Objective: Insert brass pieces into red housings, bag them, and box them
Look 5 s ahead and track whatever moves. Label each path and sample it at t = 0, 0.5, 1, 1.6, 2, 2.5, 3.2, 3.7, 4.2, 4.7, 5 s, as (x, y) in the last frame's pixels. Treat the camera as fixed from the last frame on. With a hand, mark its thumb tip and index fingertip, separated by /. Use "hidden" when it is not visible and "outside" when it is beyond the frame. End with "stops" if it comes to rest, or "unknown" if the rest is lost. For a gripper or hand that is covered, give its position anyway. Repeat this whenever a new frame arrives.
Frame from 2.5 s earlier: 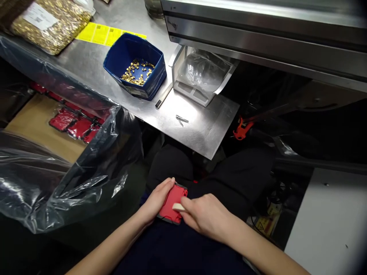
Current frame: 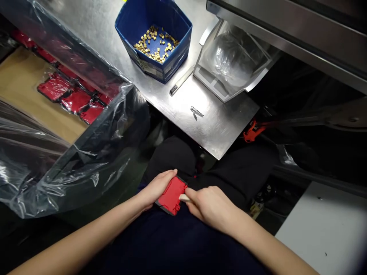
red housing with black rim: (172, 195) (173, 194) (168, 194) (174, 195) (179, 191) (173, 184) (191, 201) (170, 179) (171, 175) (169, 151) (159, 151)
beige half-round disc: (184, 198) (183, 196) (175, 179) (213, 127) (213, 127) (213, 127) (213, 127) (213, 127) (213, 127) (209, 126) (210, 124)
orange air blow gun: (252, 132) (252, 132) (252, 132) (252, 132) (248, 134) (237, 176) (242, 191) (232, 192) (248, 131) (257, 129) (257, 129)
left hand: (179, 168)/(177, 181) (180, 167)/(179, 179) (177, 165)/(176, 178) (171, 174)/(183, 171) (177, 168)/(188, 170) (173, 170)/(175, 162) (187, 221)/(202, 182) (176, 175)/(180, 167) (180, 168)/(175, 161) (172, 144)/(173, 138) (161, 144)/(166, 139)
right hand: (185, 196)/(189, 196) (181, 195)/(187, 196) (181, 182)/(184, 180) (258, 140)/(254, 136) (254, 133)/(246, 125) (245, 176)/(238, 171) (236, 202)/(252, 200) (237, 183)/(232, 178) (253, 128)/(247, 123) (224, 129)/(223, 118) (208, 122)/(206, 109)

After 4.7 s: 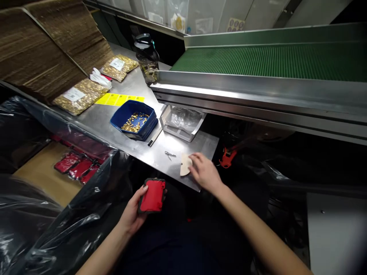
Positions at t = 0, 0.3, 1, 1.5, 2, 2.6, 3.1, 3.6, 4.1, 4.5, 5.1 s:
red housing with black rim: (153, 196) (143, 198) (164, 161) stops
beige half-round disc: (185, 165) (187, 163) (191, 158) stops
small clear plastic bag: hidden hidden hidden hidden hidden hidden hidden hidden (181, 134) (193, 155) (208, 184)
left hand: (151, 188)/(156, 183) (142, 190)/(149, 185) (162, 151)/(163, 149) (175, 129)/(176, 128) (180, 127)/(176, 115) (176, 122)/(177, 116) (173, 129)/(175, 119) (185, 133)/(184, 132) (181, 139)/(184, 136) (182, 163)/(182, 165) (207, 187)/(201, 183)
right hand: (195, 165)/(193, 156) (181, 163)/(178, 153) (175, 124)/(175, 122) (183, 127)/(187, 123) (183, 126)/(187, 123) (184, 126)/(188, 123) (179, 127)/(183, 126) unknown

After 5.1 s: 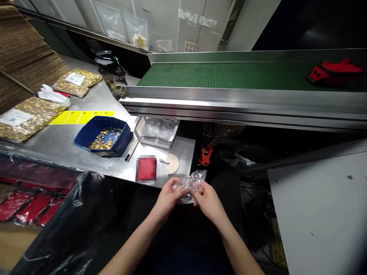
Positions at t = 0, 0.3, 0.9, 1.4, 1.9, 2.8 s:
red housing with black rim: (147, 168) (147, 168) (145, 172) (144, 240) (158, 225) (151, 224)
small clear plastic bag: (190, 186) (181, 205) (132, 243) (145, 224) (154, 215) (152, 218)
left hand: (188, 189)/(183, 187) (176, 204)/(168, 213) (125, 235)/(124, 255) (137, 212)/(133, 236) (148, 225)/(153, 227) (151, 217)/(146, 209)
right hand: (191, 190)/(192, 189) (188, 203)/(186, 199) (144, 176)/(144, 178) (159, 253)/(156, 254) (163, 232)/(165, 232) (166, 236)/(160, 232)

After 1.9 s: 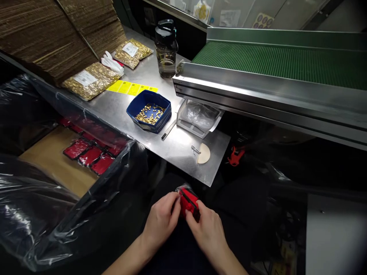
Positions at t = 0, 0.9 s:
red housing with black rim: (189, 203) (182, 199)
left hand: (180, 200)/(183, 203) (183, 193)/(177, 185)

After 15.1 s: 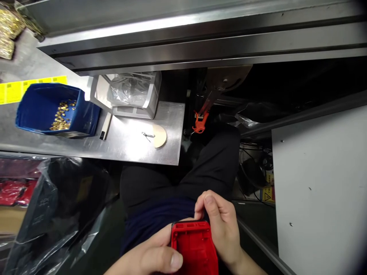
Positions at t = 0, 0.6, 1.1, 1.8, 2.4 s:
red housing with black rim: (194, 249) (191, 245) (172, 238) (151, 255) (160, 243)
small metal pins: (148, 136) (148, 136) (148, 136) (144, 168) (161, 221)
left hand: (181, 264)/(204, 239) (179, 258)/(203, 240) (155, 240)/(185, 205) outside/(163, 209) (162, 259)/(171, 200)
right hand: (206, 196)/(196, 215) (203, 194)/(189, 211) (196, 167)/(192, 164) (137, 173)/(139, 172) (164, 225)/(156, 221)

